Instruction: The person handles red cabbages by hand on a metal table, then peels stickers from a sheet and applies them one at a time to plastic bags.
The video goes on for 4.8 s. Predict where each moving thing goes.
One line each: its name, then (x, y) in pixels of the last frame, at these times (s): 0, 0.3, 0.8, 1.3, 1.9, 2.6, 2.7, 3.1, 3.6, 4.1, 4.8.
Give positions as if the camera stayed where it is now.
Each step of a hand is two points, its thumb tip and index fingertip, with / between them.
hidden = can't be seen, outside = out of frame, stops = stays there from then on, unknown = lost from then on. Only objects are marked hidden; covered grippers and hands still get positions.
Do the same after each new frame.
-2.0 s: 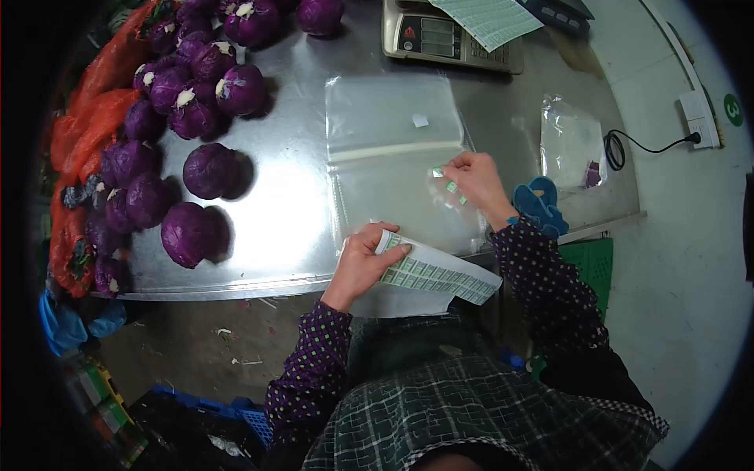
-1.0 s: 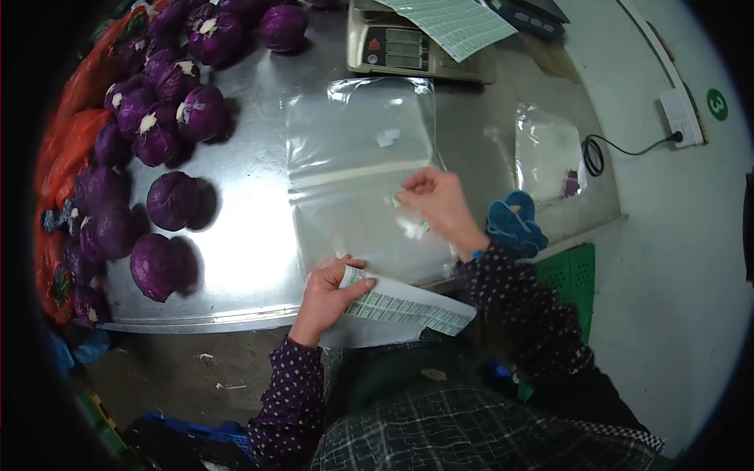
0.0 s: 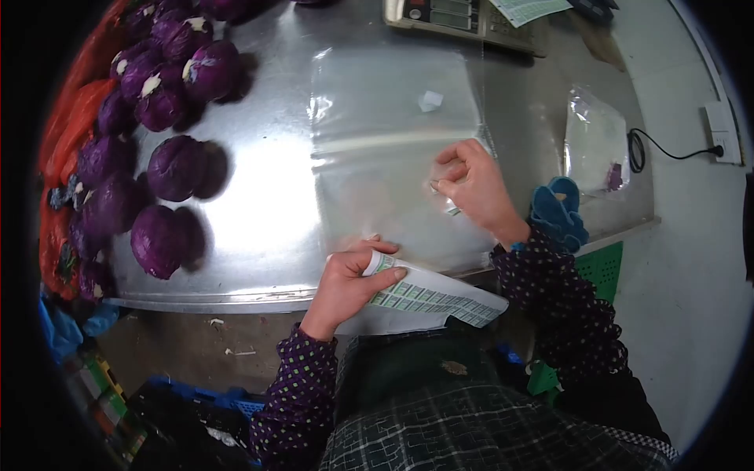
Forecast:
sheet of green stickers: (429, 299) (426, 297) (426, 302) (427, 309) (435, 295) (438, 316) (441, 322) (440, 307) (430, 306) (427, 319) (400, 309)
left hand: (400, 272)/(388, 276) (399, 273)/(385, 277) (405, 284)/(401, 267) (401, 280)/(401, 267) (395, 259)/(395, 253) (416, 276)/(400, 266) (415, 278)/(400, 266) (412, 278)/(402, 254) (406, 272)/(398, 245) (409, 275)/(404, 265) (335, 264)/(343, 248)
right hand: (430, 189)/(438, 169) (442, 220)/(447, 187) (542, 91)/(535, 71) (430, 234)/(430, 207) (455, 167)/(455, 165) (409, 270)/(415, 260) (407, 274)/(412, 266) (476, 170)/(481, 178) (461, 177)/(476, 170) (450, 193)/(457, 195) (497, 281)/(494, 242)

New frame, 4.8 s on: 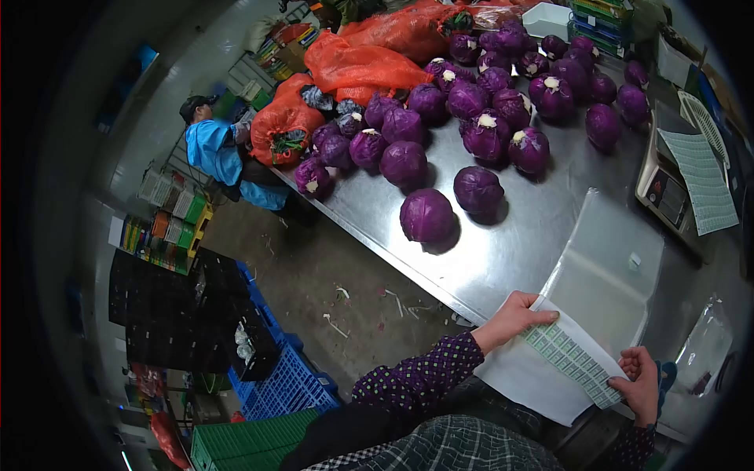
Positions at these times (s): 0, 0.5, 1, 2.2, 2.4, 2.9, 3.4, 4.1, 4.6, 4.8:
sheet of green stickers: (558, 365) (561, 365) (564, 372) (554, 360) (560, 359) (568, 373) (565, 375) (543, 365) (529, 370) (528, 369)
left hand: (555, 315)/(558, 312) (539, 309)/(537, 310) (542, 314)/(542, 316) (519, 307)/(520, 308) (521, 308)/(515, 312) (540, 315)/(540, 316) (523, 322)/(525, 317) (505, 313)/(503, 310) (505, 318)/(499, 318) (508, 321)/(505, 317)

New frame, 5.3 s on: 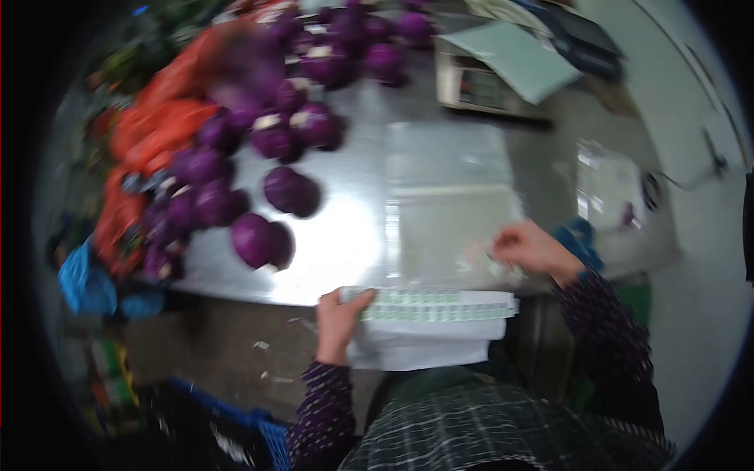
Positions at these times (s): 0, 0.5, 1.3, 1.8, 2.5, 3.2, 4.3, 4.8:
sheet of green stickers: (430, 320) (470, 309) (455, 301) (434, 301) (454, 316) (484, 328) (478, 306) (476, 304)
clear plastic bag: (455, 235) (455, 235) (455, 235) (455, 235) (455, 235) (459, 238) (454, 156) hidden
clear plastic bag: hidden hidden hidden hidden hidden hidden (456, 240) (454, 154)
left hand: (370, 292)/(369, 292) (457, 282)/(453, 272) (408, 259)/(406, 258) (379, 261)/(378, 257) (431, 284)/(424, 275) (470, 307)/(465, 304) (460, 283)/(456, 276) (458, 283)/(456, 274)
right hand: (494, 256)/(495, 254) (483, 221)/(492, 221) (537, 235)/(535, 236) (535, 286)/(533, 251) (518, 235)/(514, 226) (491, 251)/(496, 248) (483, 248)/(490, 232) (509, 151)/(510, 150)

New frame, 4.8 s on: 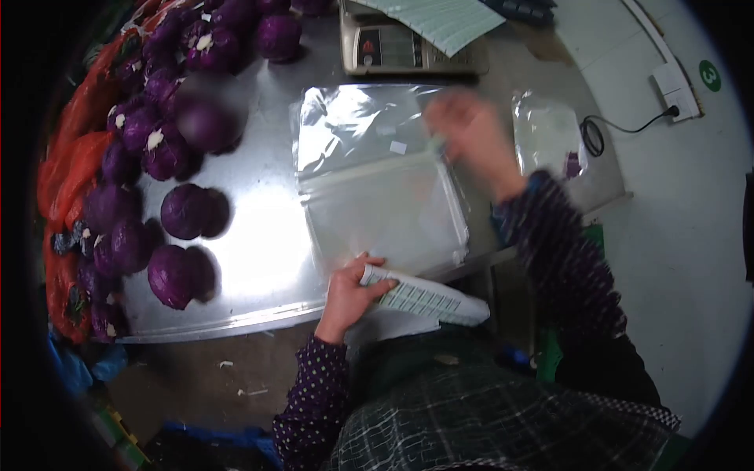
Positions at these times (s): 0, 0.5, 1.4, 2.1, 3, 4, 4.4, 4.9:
clear plastic bag: hidden hidden (373, 221) (375, 219) (367, 138) hidden hidden hidden
clear plastic bag: hidden hidden hidden hidden (379, 217) (379, 226) (356, 128) (356, 128)
left hand: (392, 283)/(387, 272) (387, 281)/(383, 274) (387, 283)/(384, 273) (378, 274)/(374, 267) (357, 265)/(355, 262) (391, 296)/(385, 285) (387, 279)/(383, 270) (384, 278)/(379, 266)
right hand: (428, 121)/(430, 118) (410, 246)/(409, 225) (403, 198)/(410, 174) (409, 208)/(414, 210) (416, 267)/(410, 254) (393, 235)/(403, 225) (430, 139)/(434, 141) (395, 235)/(398, 219)

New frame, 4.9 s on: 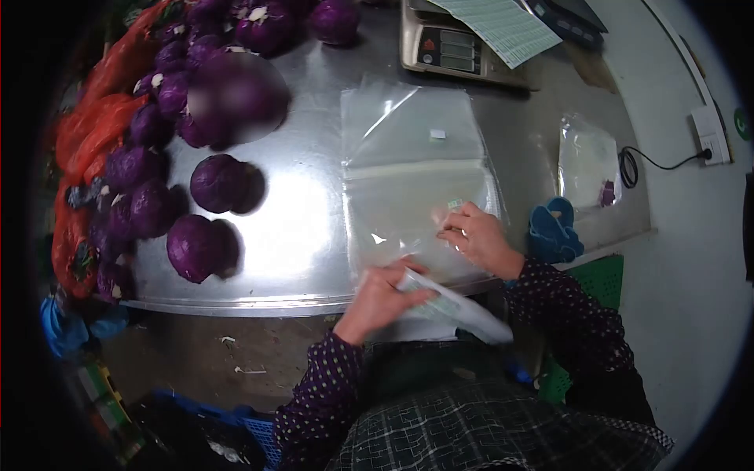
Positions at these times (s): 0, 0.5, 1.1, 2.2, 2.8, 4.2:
sheet of green stickers: (450, 311) (451, 306) (453, 315) (458, 326) (440, 294) (421, 321)
clear plastic bag: (422, 224) (416, 127) (416, 127) hidden hidden hidden
clear plastic bag: hidden (420, 224) (422, 225) (411, 126) hidden hidden
clear plastic bag: hidden hidden hidden (422, 224) (412, 127) (412, 127)
left hand: (424, 281)/(419, 268) (427, 281)/(425, 275) (442, 300)/(439, 290) (445, 303)/(443, 289) (394, 255)/(395, 248) (383, 258)/(387, 278)
right hand: (438, 239)/(443, 223) (442, 209)/(453, 197) (449, 231)/(449, 227) (442, 231)/(445, 229) (463, 270)/(456, 252) (398, 276)/(400, 272)

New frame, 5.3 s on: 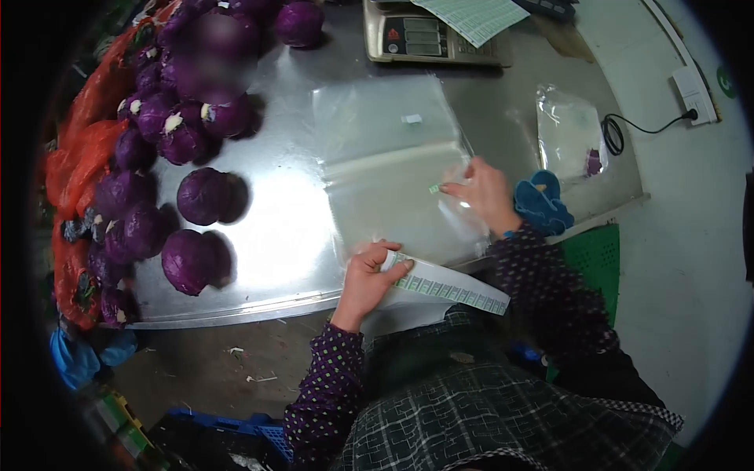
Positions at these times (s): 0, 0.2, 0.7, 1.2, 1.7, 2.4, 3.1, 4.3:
sheet of green stickers: (436, 291) (433, 293) (438, 289) (440, 303) (434, 294) (447, 304) (439, 285) (439, 284)
clear plastic bag: (403, 210) (404, 212) (386, 116) (386, 116) hidden hidden hidden hidden
clear plastic bag: hidden hidden (407, 210) (405, 217) (382, 116) (382, 116) hidden hidden
clear plastic bag: hidden hidden hidden hidden (400, 213) (403, 217) (384, 119) hidden
left hand: (406, 261)/(400, 260) (406, 271)/(395, 275) (408, 262)/(389, 269) (425, 291)/(405, 294) (412, 268)/(401, 272) (431, 286)/(401, 286) (417, 264)/(402, 268) (415, 262)/(409, 259)
right hand: (449, 184)/(464, 173) (415, 241)/(424, 216) (447, 147)/(452, 144) (425, 227)/(429, 217) (431, 190)/(434, 177) (429, 216)/(433, 215) (448, 190)/(457, 158) (430, 194)/(436, 193)

